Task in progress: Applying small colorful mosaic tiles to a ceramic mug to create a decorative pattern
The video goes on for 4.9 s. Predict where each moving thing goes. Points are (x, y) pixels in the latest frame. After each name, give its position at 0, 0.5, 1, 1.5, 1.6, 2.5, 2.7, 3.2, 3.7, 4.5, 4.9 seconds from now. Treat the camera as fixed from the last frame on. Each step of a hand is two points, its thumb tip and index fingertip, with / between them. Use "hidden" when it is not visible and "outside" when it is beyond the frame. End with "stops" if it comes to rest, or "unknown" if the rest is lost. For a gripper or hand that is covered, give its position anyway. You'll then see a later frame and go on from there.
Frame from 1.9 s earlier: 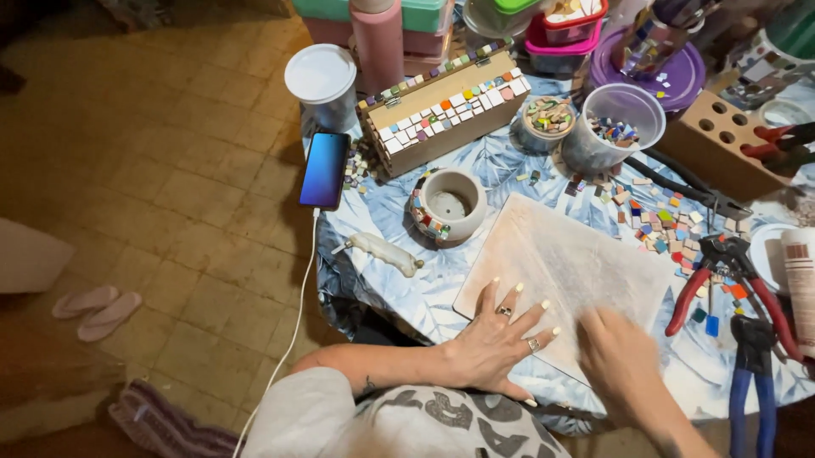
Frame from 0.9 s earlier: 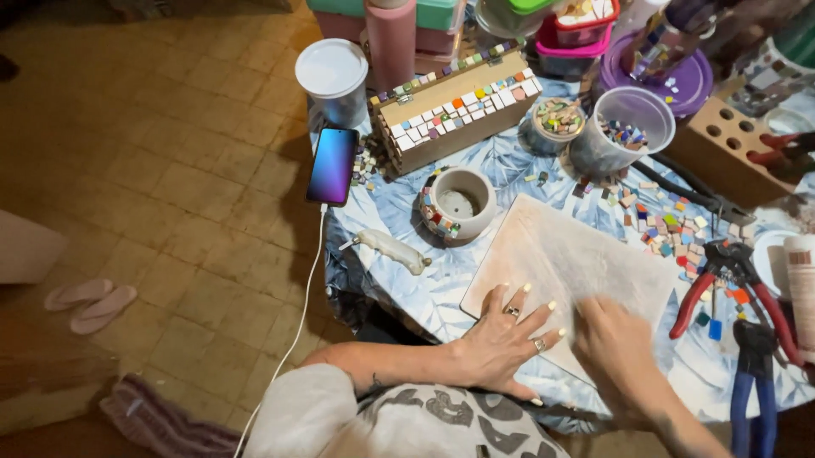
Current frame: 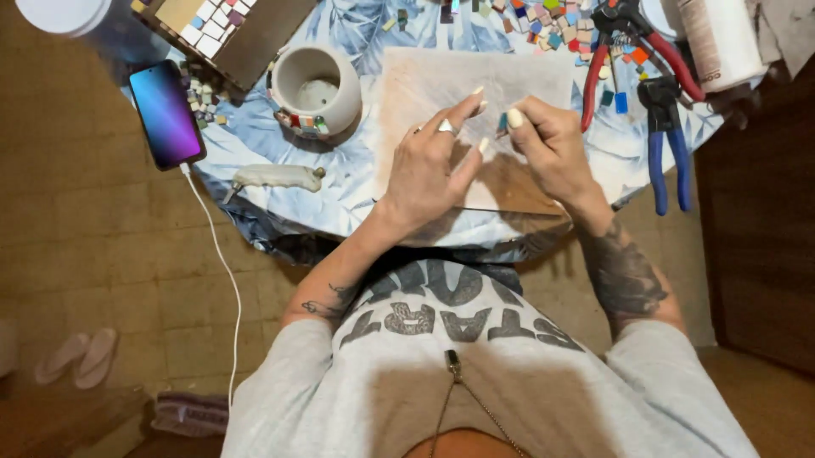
small teal mosaic tile: (502, 123) (483, 118) hidden hidden hidden hidden hidden (455, 170) (454, 165) (445, 147) (444, 150)
left hand: (479, 149)/(479, 100) (473, 136)/(487, 106) (459, 224)/(458, 184) (452, 247)/(450, 194) (451, 248)/(448, 193) (452, 254)/(447, 191) (453, 216)/(446, 176) (436, 183)/(457, 149) (444, 178)/(454, 160) (438, 164)/(442, 145) (428, 173)/(427, 147)
right hand: (511, 114)/(506, 136) (492, 107)/(482, 131) (523, 186)/(533, 184) (405, 87)/(412, 81) (442, 122)/(446, 116) (550, 195)/(556, 191) (530, 171)/(536, 187) (463, 155)/(459, 180) (468, 149)/(463, 176) (451, 137)/(456, 168) (447, 139)/(450, 166)

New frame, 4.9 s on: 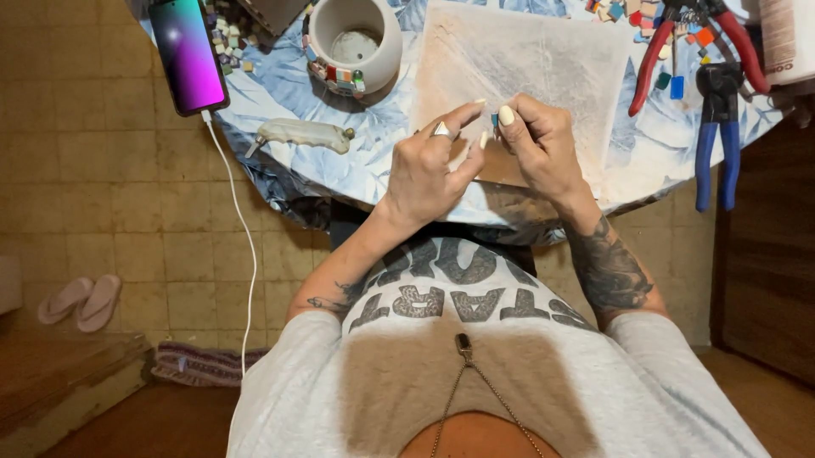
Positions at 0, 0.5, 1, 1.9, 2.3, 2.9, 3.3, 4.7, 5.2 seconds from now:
left hand: (475, 144)/(479, 115) (469, 145)/(478, 116) (477, 148)/(484, 125) (498, 214)/(503, 158) (498, 218)/(503, 152) (498, 222)/(500, 153) (499, 224)/(500, 155) (498, 223)/(500, 157) (494, 225)/(501, 149)
right hand: (500, 108)/(498, 139) (496, 112)/(493, 143) (493, 117)/(499, 147) (456, 51)/(467, 49) (551, 154)/(563, 160) (569, 170)/(571, 165) (444, 44)/(452, 45) (474, 66)/(484, 61) (575, 173)/(583, 174)

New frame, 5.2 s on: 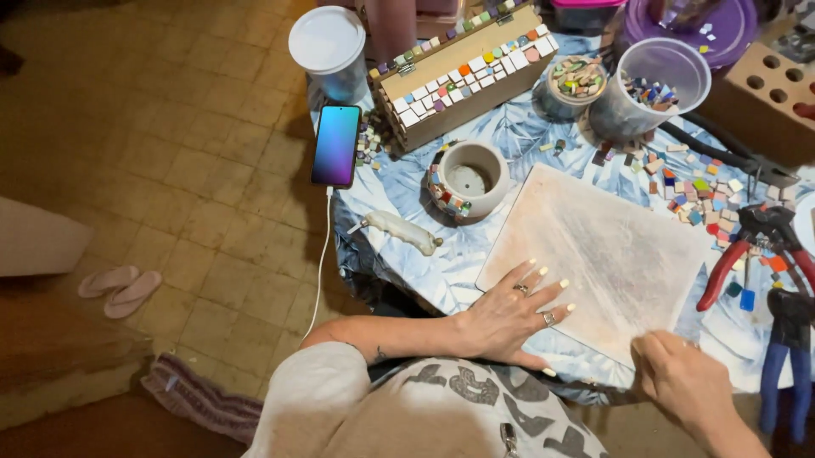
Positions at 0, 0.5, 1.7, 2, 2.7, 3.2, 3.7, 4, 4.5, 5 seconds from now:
small teal mosaic tile: hidden hidden (618, 288) (589, 257) (588, 266) hidden hidden hidden hidden hidden
left hand: (548, 371)/(571, 305) (547, 370)/(571, 303) (589, 321)/(589, 275) (578, 276)/(599, 245) (574, 278)/(597, 257) (571, 331)/(577, 301) (558, 361)/(577, 311) (552, 362)/(572, 309) (553, 364)/(571, 311) (562, 356)/(576, 311)
right hand: (633, 346)/(640, 349) (583, 258)/(590, 266) (631, 288)/(629, 300) (601, 259)/(579, 270) (597, 270)/(575, 274) (608, 315)/(616, 325) (551, 217)/(563, 228) (598, 294)/(607, 302) (540, 204)/(551, 208) (679, 352)/(689, 365)

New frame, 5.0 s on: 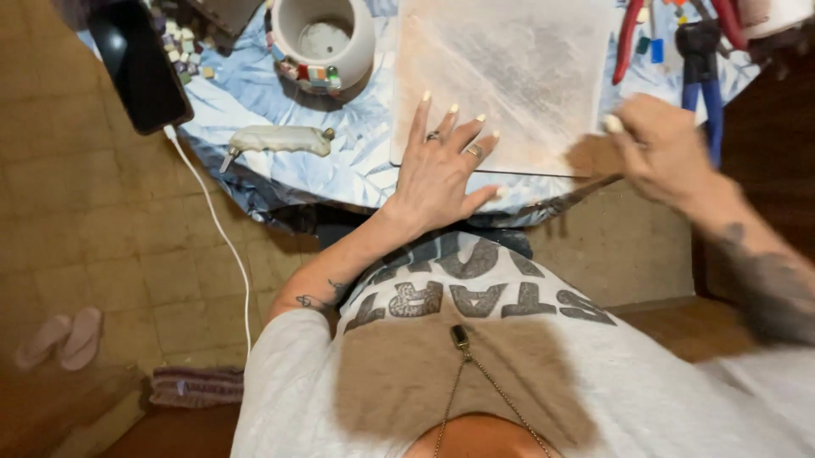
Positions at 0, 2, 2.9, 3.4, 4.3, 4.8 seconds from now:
left hand: (499, 189)/(497, 136) (473, 204)/(464, 143) (475, 214)/(461, 149) (481, 218)/(462, 146) (479, 154)/(487, 117) (476, 148)/(481, 119)

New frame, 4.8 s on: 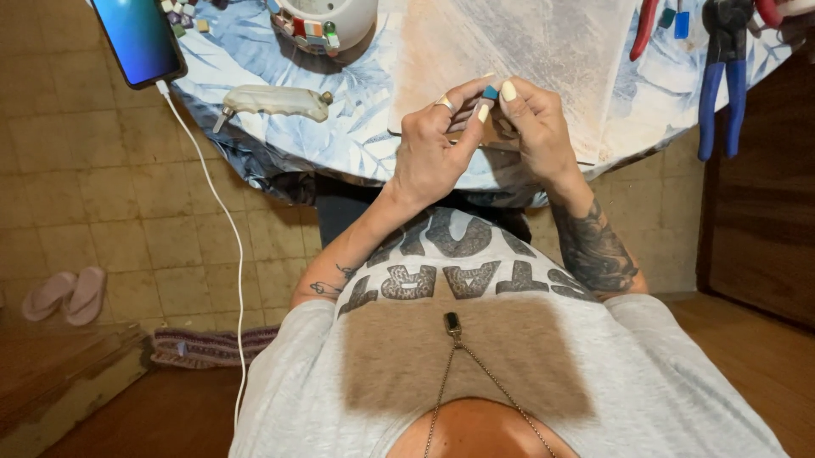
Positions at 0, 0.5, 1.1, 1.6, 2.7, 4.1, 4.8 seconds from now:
small teal mosaic tile: (490, 93) (489, 97) (485, 101) (488, 106) (484, 111) (490, 100) (480, 106)
left hand: (482, 112)/(489, 81) (490, 119)/(490, 83) (488, 113)/(481, 95) (485, 116)/(490, 89) (475, 119)/(480, 107) (459, 118)/(457, 95) (466, 122)/(473, 92)
right hand: (504, 89)/(493, 114) (497, 91)/(483, 111) (521, 88)/(471, 108) (528, 89)/(479, 115) (506, 96)/(489, 143) (493, 106)/(482, 108) (486, 116)/(480, 124)

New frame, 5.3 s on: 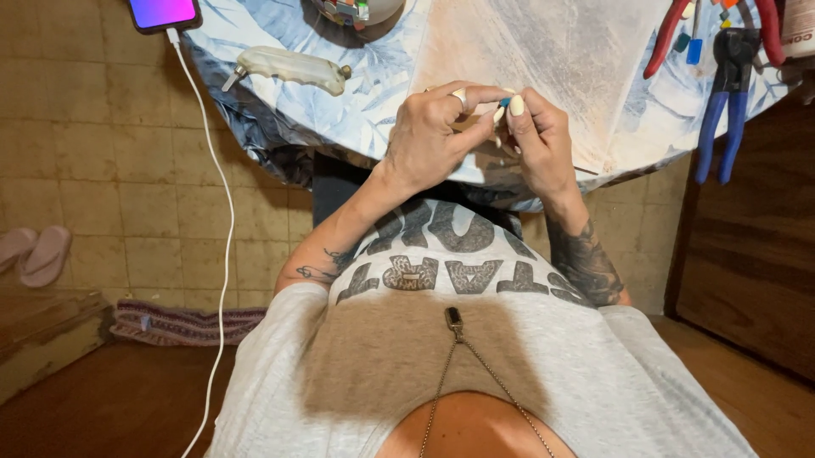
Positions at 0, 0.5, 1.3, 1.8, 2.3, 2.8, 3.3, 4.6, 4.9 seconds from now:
left hand: (496, 112)/(507, 94) (496, 121)/(499, 106) (490, 123)/(493, 110) (487, 128)/(487, 104) (501, 178)/(513, 115) (502, 180)/(515, 111) (505, 187)/(514, 112) (500, 189)/(515, 112) (507, 189)/(517, 111)
right hand: (514, 103)/(503, 127) (508, 107)/(508, 129) (502, 109)/(497, 129) (501, 108)/(490, 118) (542, 106)/(551, 125) (549, 109)/(557, 122) unknown

